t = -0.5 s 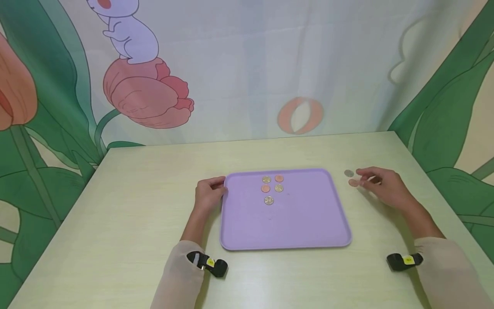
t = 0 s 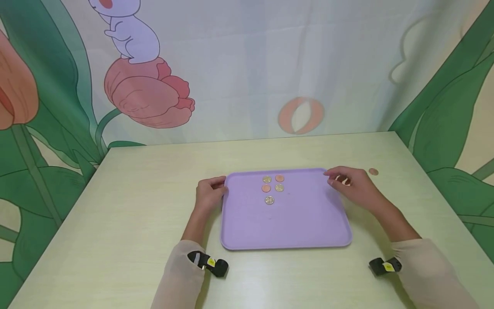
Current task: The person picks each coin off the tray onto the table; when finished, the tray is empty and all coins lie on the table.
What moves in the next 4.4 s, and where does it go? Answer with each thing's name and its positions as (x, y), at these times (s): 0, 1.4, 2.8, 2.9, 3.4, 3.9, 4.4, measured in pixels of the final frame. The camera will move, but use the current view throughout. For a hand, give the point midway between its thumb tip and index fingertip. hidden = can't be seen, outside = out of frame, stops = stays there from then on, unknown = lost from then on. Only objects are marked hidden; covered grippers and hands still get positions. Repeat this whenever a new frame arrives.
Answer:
gold coin: (279, 188) (279, 188) (282, 189) (283, 189) (283, 189) (285, 187) (293, 182)
right hand: (321, 177) (276, 186) (278, 188) (278, 188) (280, 188) (282, 186) (290, 180)

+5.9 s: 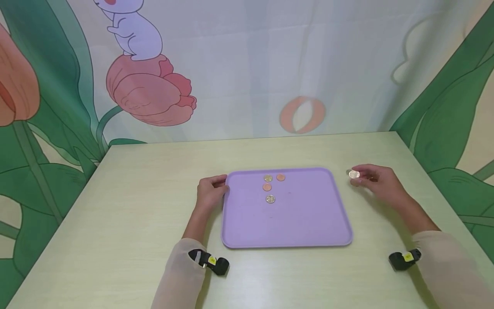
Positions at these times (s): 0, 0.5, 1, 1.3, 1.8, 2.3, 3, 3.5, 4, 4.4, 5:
gold coin: (354, 174) (371, 181) stops
right hand: (345, 174) (362, 178) (361, 179) (360, 179) (360, 178) (361, 176) (333, 170) (302, 163) (284, 172) (279, 175) (278, 176)

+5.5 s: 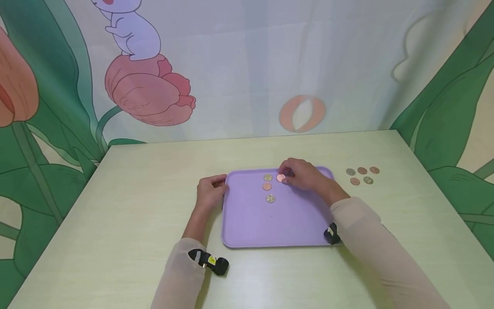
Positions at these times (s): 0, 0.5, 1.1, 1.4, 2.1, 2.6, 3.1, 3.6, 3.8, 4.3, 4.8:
copper coin: (281, 178) (280, 178) (280, 179) (280, 179) (282, 179) (289, 173) (299, 169) (312, 168) (324, 168) (374, 170) (383, 177)
right hand: (279, 175) (278, 177) (277, 178) (277, 178) (278, 178) (284, 173) (295, 168) (306, 167) (319, 167) (362, 168) (371, 175)

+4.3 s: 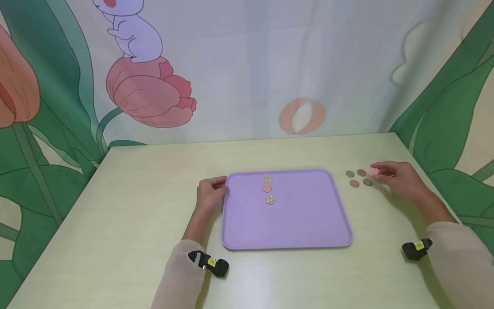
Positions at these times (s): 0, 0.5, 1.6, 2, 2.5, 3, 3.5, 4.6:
copper coin: (374, 172) (382, 179) stops
right hand: (362, 170) (370, 177) (368, 177) (371, 174) (345, 169) (304, 174) (273, 190) (268, 198)

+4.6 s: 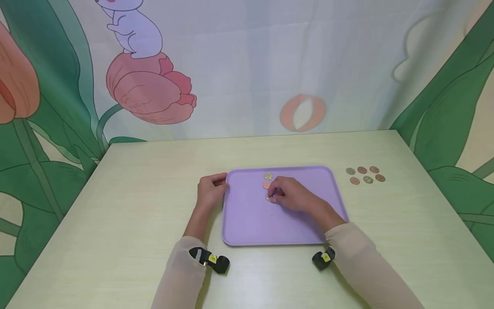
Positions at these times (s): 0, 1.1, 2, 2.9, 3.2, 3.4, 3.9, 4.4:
shiny pale gold coin: (269, 197) (269, 198) (271, 199) (304, 180) (334, 179) (355, 183) (362, 189) (361, 189)
right hand: (269, 195) (267, 196) (269, 194) (303, 175) (330, 175) (347, 178) (355, 183) (355, 186)

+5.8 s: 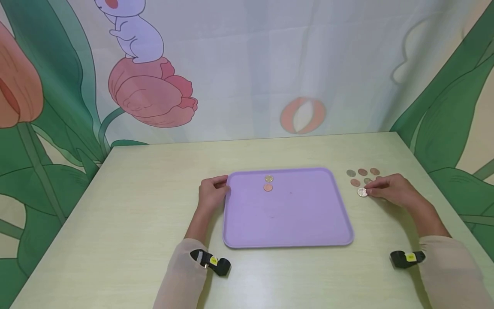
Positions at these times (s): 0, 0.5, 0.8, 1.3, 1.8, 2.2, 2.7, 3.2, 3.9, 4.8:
right hand: (357, 188) (357, 187) (357, 187) (351, 178) (308, 177) (279, 180) (265, 184) (266, 186) (266, 190) (274, 186)

